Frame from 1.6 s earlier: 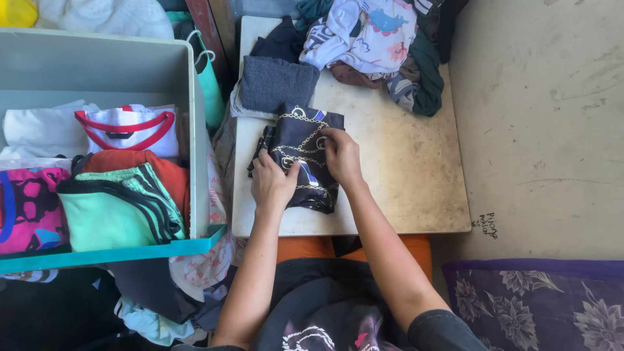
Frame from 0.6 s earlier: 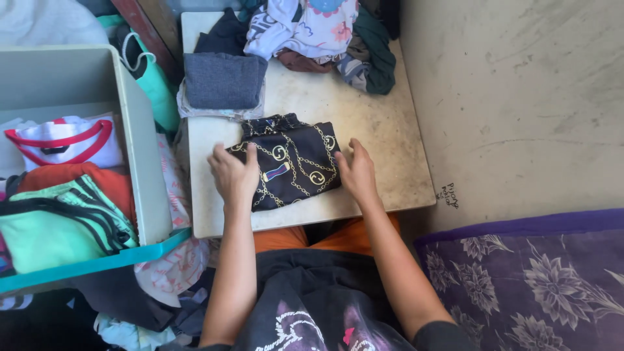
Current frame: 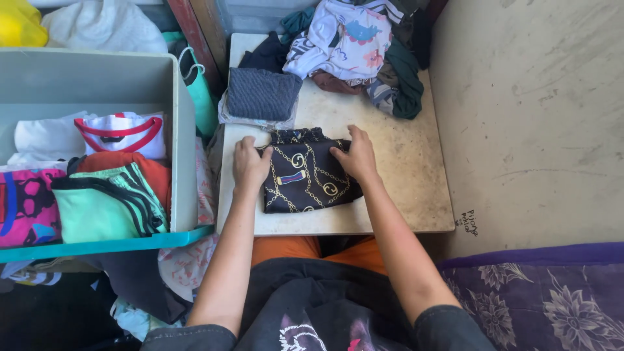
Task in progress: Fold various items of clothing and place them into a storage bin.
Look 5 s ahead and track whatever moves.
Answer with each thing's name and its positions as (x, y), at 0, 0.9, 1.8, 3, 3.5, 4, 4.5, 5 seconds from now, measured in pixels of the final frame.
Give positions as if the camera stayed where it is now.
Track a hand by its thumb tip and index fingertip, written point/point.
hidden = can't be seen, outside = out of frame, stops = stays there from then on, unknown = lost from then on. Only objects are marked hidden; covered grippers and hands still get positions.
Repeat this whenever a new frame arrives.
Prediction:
black garment with gold chain print: (307, 173) (309, 156) (300, 162) (254, 168) (251, 167) (262, 146) (258, 155) (258, 155)
stack of folded gray clothes: (262, 96) (262, 96) (262, 96) (263, 92) (255, 89) (258, 65) (265, 124) (268, 122)
left hand: (270, 148)/(253, 139) (262, 129)/(258, 122) (277, 156)/(241, 145) (279, 171)/(262, 146) (275, 169)/(258, 146) (277, 136)/(259, 115) (291, 106)/(285, 91) (342, 91)/(347, 63)
right hand: (335, 147)/(355, 125) (339, 128)/(339, 123) (313, 136)/(325, 111) (288, 97)/(311, 99) (270, 86)/(273, 92) (287, 74)/(274, 72) (301, 119)/(321, 105) (373, 75)/(372, 65)

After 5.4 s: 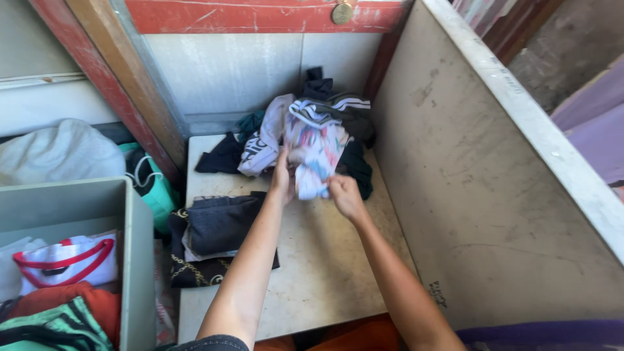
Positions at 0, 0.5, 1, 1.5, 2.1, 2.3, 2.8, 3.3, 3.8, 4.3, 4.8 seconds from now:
white dinosaur-print shirt: (315, 156) (342, 195) (335, 250) (355, 242) (348, 248) (338, 239) (339, 233) (329, 222) (339, 152) (321, 233) (315, 265)
left hand: (286, 152)/(302, 158) (348, 177)/(355, 175) (332, 225)/(341, 210) (297, 199)/(305, 214) (331, 229)/(326, 215) (308, 211)/(302, 203) (271, 213)/(268, 195) (251, 168)/(244, 168) (224, 133)/(205, 124) (216, 311)/(240, 289) (239, 248)/(229, 247)
right hand: (335, 181)/(328, 187) (349, 201)/(371, 175) (366, 222)/(372, 207) (381, 224)/(387, 217) (381, 239)/(382, 221) (385, 227)/(387, 215) (410, 200)/(407, 200) (402, 225)/(399, 212) (492, 150)/(478, 128) (420, 278)/(400, 262) (393, 246)/(392, 245)

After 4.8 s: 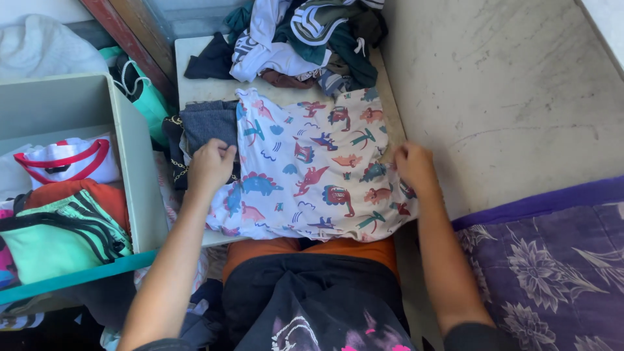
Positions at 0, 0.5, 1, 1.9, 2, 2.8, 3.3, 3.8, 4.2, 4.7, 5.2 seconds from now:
white dinosaur-print shirt: (314, 171) (318, 166) (318, 161) (306, 106) (306, 106) (311, 185) (311, 180) (304, 189) (306, 177) (306, 179) (308, 183)
left hand: (236, 149)/(226, 149) (257, 128)/(231, 126) (250, 123)/(239, 131) (202, 117)/(203, 87) (205, 127)/(205, 95) (228, 231)/(234, 217) (238, 167)/(231, 164) (258, 158)/(251, 158) (262, 135)/(257, 121) (283, 173)/(257, 152) (273, 170)/(258, 160)
right hand: (394, 154)/(394, 154) (374, 144)/(382, 140) (389, 137)/(395, 136) (414, 92)/(416, 68) (408, 106)/(408, 74) (397, 215)/(387, 197) (357, 135)/(363, 120) (338, 146)/(345, 141) (361, 129)/(363, 115) (323, 165)/(339, 133) (378, 139)/(380, 128)

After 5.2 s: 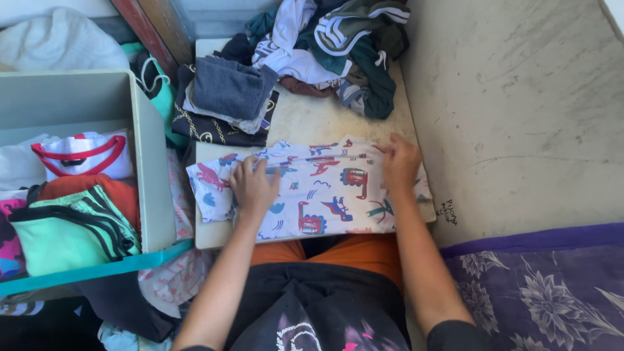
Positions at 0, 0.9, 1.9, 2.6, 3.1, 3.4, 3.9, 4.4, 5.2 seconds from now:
white dinosaur-print shirt: (314, 187) (320, 188) (314, 142) (326, 63) (332, 179) (329, 168) (342, 131) (333, 142) (334, 151)
left hand: (279, 173)/(264, 161) (271, 154)/(267, 145) (229, 102)/(221, 96) outside (171, 138)/(181, 138) (222, 95)/(223, 97) (263, 105)/(263, 98) (270, 122)/(268, 119) (272, 120)/(271, 122)
right hand: (389, 147)/(391, 135) (386, 159)/(397, 152) (403, 124)/(423, 123) (505, 28)/(496, 26) (532, 153)/(526, 152) (460, 105)/(463, 109) (433, 118)/(433, 112) (406, 153)/(407, 147) (401, 118)/(409, 117)

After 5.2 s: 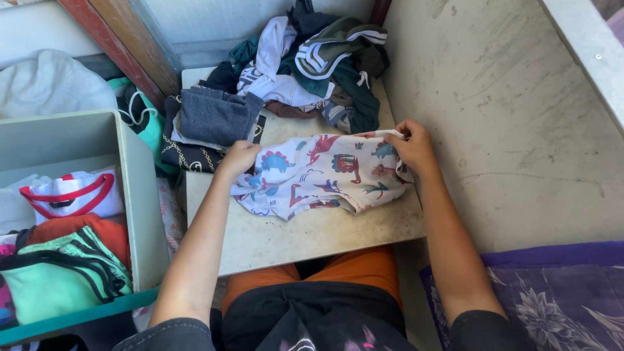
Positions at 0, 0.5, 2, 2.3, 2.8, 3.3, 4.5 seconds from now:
white dinosaur-print shirt: (324, 174) (316, 188) (284, 156) (279, 142) (298, 194) (295, 210) (299, 206)
left hand: (259, 147)/(259, 149) (248, 173)/(246, 158) (160, 135)/(153, 123) (172, 140)/(163, 116) (214, 244)/(214, 239) (259, 216)/(243, 190) (172, 219)/(165, 221)
right hand: (387, 136)/(395, 134) (392, 166)/(400, 162) (402, 122)/(405, 103) (384, 126)/(386, 98) (389, 218)/(383, 212) (325, 200)/(338, 172) (217, 196)/(210, 178)

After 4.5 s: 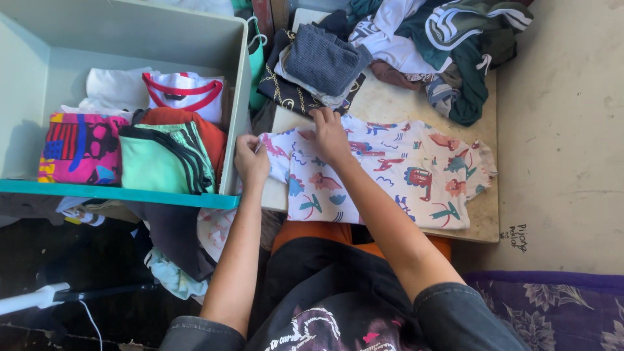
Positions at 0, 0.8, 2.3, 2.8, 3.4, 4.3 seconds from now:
white dinosaur-print shirt: (380, 171) (381, 178) (365, 175) (348, 173) (358, 175) (353, 175)
left hand: (261, 142)/(254, 142) (264, 150)/(252, 142) (339, 167)/(336, 141) (459, 154)/(460, 145) (487, 158)/(484, 150) (473, 195)/(476, 184)
right hand: (309, 135)/(309, 115) (271, 142)/(265, 136) (459, 190)/(477, 181) (457, 192)/(469, 191) (467, 211)/(481, 204) (460, 221)/(468, 225)

